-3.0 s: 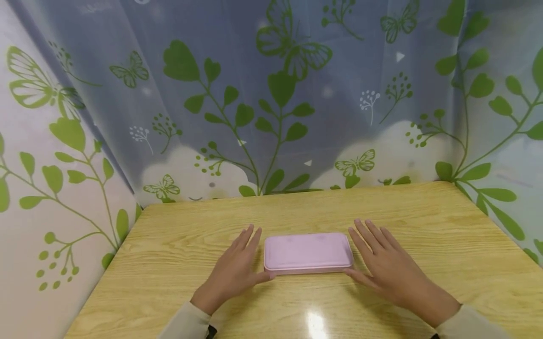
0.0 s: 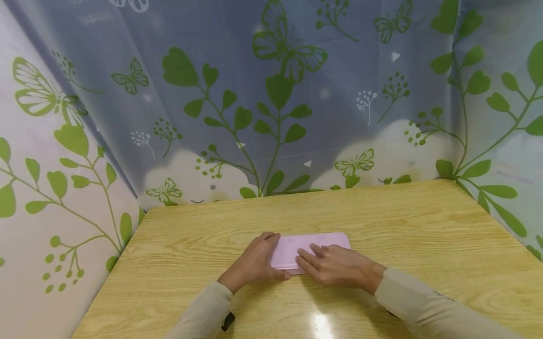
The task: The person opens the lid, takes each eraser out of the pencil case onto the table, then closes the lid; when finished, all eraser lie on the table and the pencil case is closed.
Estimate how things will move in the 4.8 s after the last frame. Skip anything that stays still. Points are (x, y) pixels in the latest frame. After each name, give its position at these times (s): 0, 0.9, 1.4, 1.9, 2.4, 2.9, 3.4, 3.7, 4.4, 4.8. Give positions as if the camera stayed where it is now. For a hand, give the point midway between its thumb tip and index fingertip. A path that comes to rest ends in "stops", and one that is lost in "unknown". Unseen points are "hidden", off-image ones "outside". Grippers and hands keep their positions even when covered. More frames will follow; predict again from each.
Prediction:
pink pencil case: (308, 251) (307, 250) (308, 249) (307, 247) (307, 241) (306, 236) stops
left hand: (284, 249) (282, 244) (276, 241) (270, 234) stops
right hand: (303, 259) (315, 250) (338, 243) (339, 227) (339, 212) (337, 206) (339, 210) (341, 215) (333, 236) (328, 241)

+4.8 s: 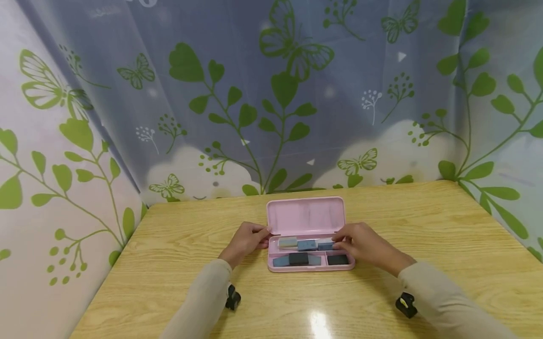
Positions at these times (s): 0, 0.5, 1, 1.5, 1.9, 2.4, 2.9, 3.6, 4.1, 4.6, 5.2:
blue eraser: (327, 246) (327, 246) (337, 236) (360, 227) (375, 228) stops
right hand: (330, 240) (330, 241) (339, 231) (360, 221) (373, 222) (377, 224) (375, 222) (349, 224) (326, 235) (312, 241) (314, 240)

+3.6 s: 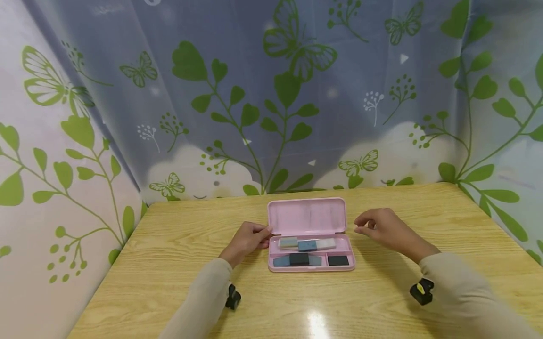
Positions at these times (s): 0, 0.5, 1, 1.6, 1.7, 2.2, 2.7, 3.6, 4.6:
blue eraser: (307, 245) (307, 245) (307, 245) (309, 243) (312, 241) (331, 231) (364, 225) (397, 225) hidden
right hand: (350, 225) (327, 236) (313, 242) (315, 241) (317, 239) (336, 231) (367, 225) (398, 225) (370, 220)

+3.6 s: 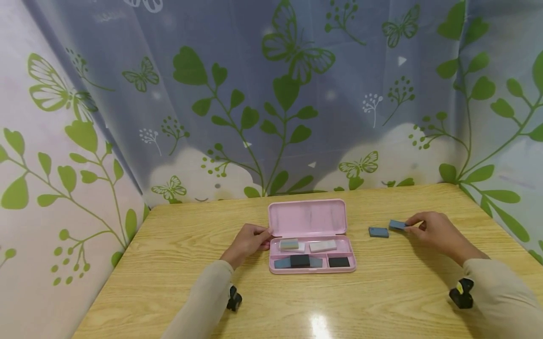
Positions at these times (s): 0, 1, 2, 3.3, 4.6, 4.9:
gray-green eraser: (289, 245) (289, 245) (289, 245) (299, 240) (366, 231) (374, 235)
right hand: (399, 226) (371, 221) (303, 237) (305, 236) (368, 229) (377, 233)

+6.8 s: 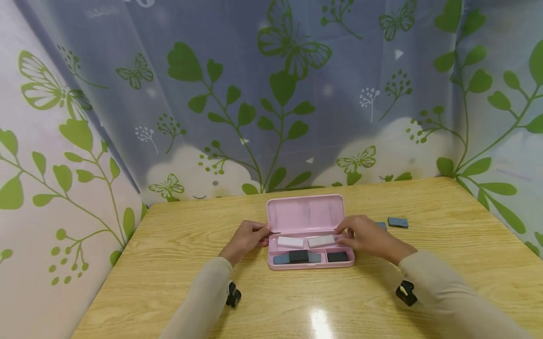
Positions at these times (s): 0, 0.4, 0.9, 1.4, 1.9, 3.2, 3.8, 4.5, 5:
white eraser: (322, 241) (322, 241) (321, 241) (320, 241) (324, 239) (393, 226) (409, 232) stops
right hand: (333, 234) (330, 236) (330, 237) (330, 237) (333, 233) (397, 226) (414, 232) (410, 229) (382, 225)

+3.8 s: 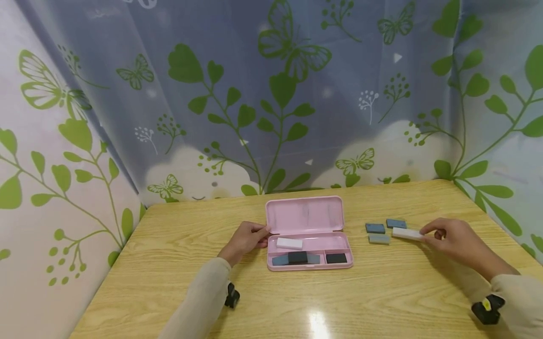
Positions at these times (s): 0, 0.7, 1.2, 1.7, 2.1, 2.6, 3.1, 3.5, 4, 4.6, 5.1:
white eraser: (289, 243) (289, 243) (289, 243) (289, 243) (289, 243) (289, 243) (289, 243) (289, 242) (303, 234) (331, 226) (354, 220)
right hand: (412, 234) (408, 231) (381, 226) (349, 226) (327, 232) (304, 240) (298, 242) (298, 240) (312, 233) (339, 226) (360, 221)

